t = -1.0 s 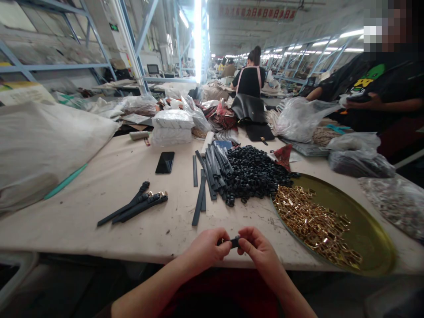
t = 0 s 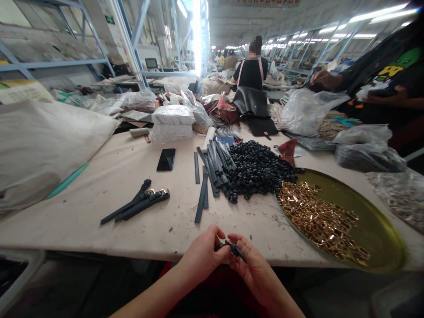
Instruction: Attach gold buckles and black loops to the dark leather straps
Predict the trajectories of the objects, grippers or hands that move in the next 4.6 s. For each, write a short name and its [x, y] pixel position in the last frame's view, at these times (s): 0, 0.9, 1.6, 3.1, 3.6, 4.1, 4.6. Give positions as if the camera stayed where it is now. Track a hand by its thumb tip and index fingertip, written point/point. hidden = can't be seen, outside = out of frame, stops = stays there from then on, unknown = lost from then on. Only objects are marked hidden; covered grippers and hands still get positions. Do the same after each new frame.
dark leather strap with gold buckle: [227, 246] [224, 258] [232, 271] [219, 232] [224, 231] stops
dark leather strap: [201, 200] [201, 200] [201, 200] [200, 193] [225, 238] [217, 255] [216, 246]
small black loop: hidden hidden hidden hidden hidden [248, 197] [247, 226]
left hand: [229, 248]/[225, 242] [231, 266]/[231, 255] [227, 275]/[232, 259] [203, 203]/[199, 201] [221, 250]/[225, 246] [230, 245]/[234, 235] [224, 229]/[227, 217]
right hand: [237, 241]/[230, 242] [231, 250]/[235, 256] [234, 268]/[232, 273] [237, 223]/[237, 227] [244, 213]/[240, 214] [247, 199]/[246, 202] [250, 226]/[247, 222]

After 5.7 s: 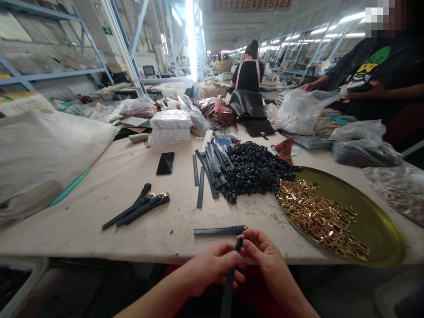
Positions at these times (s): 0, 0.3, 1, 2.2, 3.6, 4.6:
dark leather strap: [230, 276] [233, 241] [233, 244] [236, 244] [228, 225] [228, 225]
small black loop: [240, 240] [243, 247] [238, 243] [231, 246] hidden hidden
left hand: [239, 252]/[244, 251] [235, 240]/[239, 248] [233, 245]/[236, 260] [230, 251]/[234, 239] [239, 231]/[236, 236] [236, 230]/[231, 239]
right hand: [246, 240]/[245, 235] [242, 249]/[245, 242] [243, 241]/[236, 236] [232, 246]/[230, 254] [243, 231]/[237, 230] [239, 234]/[231, 232]

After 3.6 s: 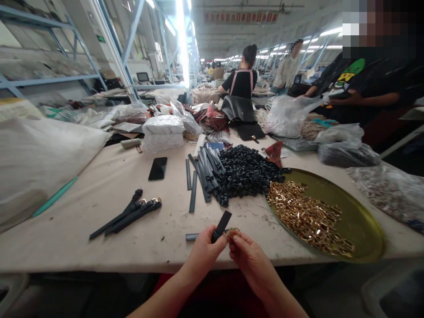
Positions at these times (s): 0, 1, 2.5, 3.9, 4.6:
dark leather strap: [219, 230] [219, 229] [223, 242] [226, 244] [216, 238]
gold metal buckle: [232, 235] [233, 238] [221, 249] [219, 243] hidden
left hand: [230, 235]/[228, 241] [227, 234]/[222, 244] [223, 247]/[221, 256] [226, 247]/[219, 251] [221, 242]/[220, 248]
right hand: [234, 235]/[228, 234] [230, 238]/[223, 236] [227, 240]/[223, 245] [224, 245]/[226, 250] [252, 206]/[254, 210]

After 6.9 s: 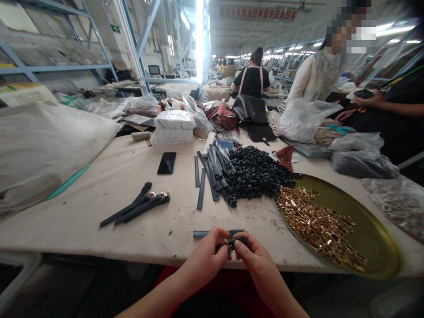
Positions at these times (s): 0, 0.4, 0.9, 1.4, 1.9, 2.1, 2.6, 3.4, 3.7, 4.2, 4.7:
dark leather strap with gold buckle: [206, 233] [206, 233] [206, 233] [206, 233] [206, 233] [206, 233] [206, 233] [151, 219] [134, 200] hidden hidden
dark leather strap: [231, 245] [228, 251] [226, 252] [230, 264] [236, 269] [237, 266] [240, 255] [143, 216] [135, 195] hidden hidden
dark leather strap: [201, 188] [201, 188] [201, 188] [201, 188] [201, 188] [201, 188] [201, 188] [201, 188] [201, 188] [201, 188] [196, 206]
bunch of dark straps with gold buckles: [138, 205] [138, 205] [138, 205] [138, 205] [138, 205] [138, 205] [138, 205] [138, 205] [132, 190] [100, 187] [100, 187]
gold metal buckle: [229, 250] [230, 252] [239, 256] [249, 261] [252, 270] hidden hidden hidden hidden hidden hidden
left hand: [226, 247]/[230, 239] [229, 250]/[227, 241] [230, 256]/[228, 250] [231, 270]/[235, 266] [232, 277]/[235, 279] [231, 272]/[230, 285] [239, 259]/[237, 275] [160, 221]/[162, 212] [151, 193]/[146, 181] [176, 190]/[183, 185] [189, 235]/[198, 233]
right hand: [239, 241]/[234, 240] [235, 247]/[228, 248] [237, 245]/[233, 251] [235, 260]/[236, 261] [238, 269]/[236, 272] [238, 271]/[234, 267] [242, 254]/[237, 249] [228, 232]/[227, 224] [227, 234]/[225, 227] [226, 231]/[224, 227] [239, 212]/[235, 207]

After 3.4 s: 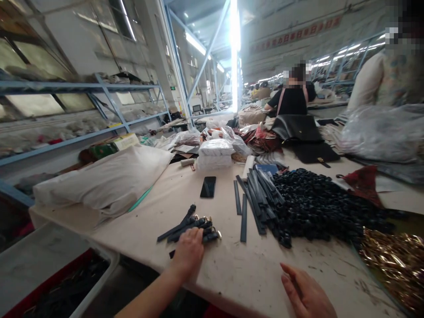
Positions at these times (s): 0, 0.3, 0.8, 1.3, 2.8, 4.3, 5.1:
dark leather strap with gold buckle: [199, 242] [184, 220] hidden hidden hidden hidden hidden
dark leather strap: [192, 237] [185, 215] hidden hidden hidden hidden hidden
dark leather strap: [244, 217] [244, 217] [244, 217] [242, 236] [286, 306] [305, 306] [305, 296]
bunch of dark straps with gold buckles: [186, 225] [183, 210] [165, 205] stops
small black loop: hidden hidden hidden [293, 246] [305, 307] [300, 308] hidden
left hand: [206, 245]/[208, 236] [197, 215]/[193, 203] [220, 215]/[226, 210] [235, 270]/[245, 270] [300, 301]/[296, 308] [300, 317]/[300, 294] [300, 299]/[301, 317]
right hand: [285, 280]/[282, 267] [284, 282]/[280, 271] [282, 278]/[278, 270] [299, 255]/[292, 246] [309, 303]/[302, 292] [304, 314]/[297, 303] [387, 264]/[398, 269]

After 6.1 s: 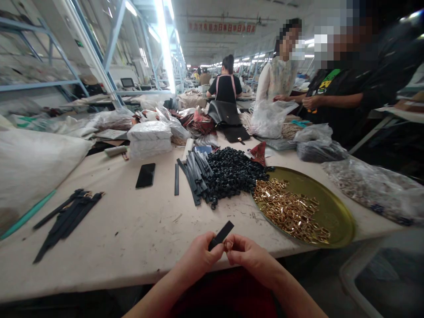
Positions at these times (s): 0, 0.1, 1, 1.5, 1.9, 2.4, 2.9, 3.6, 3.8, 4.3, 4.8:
dark leather strap: [219, 238] [218, 234] [219, 250] [219, 250] [220, 248] [217, 255] [210, 231] [208, 232] [215, 227] [210, 231] [210, 232]
gold metal buckle: [229, 245] [227, 248] [217, 249] [215, 255] [216, 254] [214, 257] hidden hidden hidden hidden hidden
small black loop: hidden hidden hidden hidden hidden hidden hidden [252, 194] [236, 213] [220, 230] [221, 231]
left hand: [223, 245]/[222, 250] [224, 242]/[223, 248] [219, 257]/[218, 263] [220, 253]/[218, 264] [220, 252]/[217, 261] [219, 262]/[212, 271] [211, 236]/[210, 243] [209, 234]/[209, 241] [214, 231]/[214, 239] [210, 234]/[210, 242] [209, 236]/[209, 243]
right hand: [227, 256]/[229, 252] [226, 256]/[228, 251] [221, 250]/[221, 249] [222, 247]/[220, 256] [223, 245]/[223, 254] [216, 255]/[221, 258] [252, 201]/[250, 205] [251, 195]/[252, 199] [238, 213]/[237, 213] [222, 228]/[217, 230] [221, 229]/[222, 226]

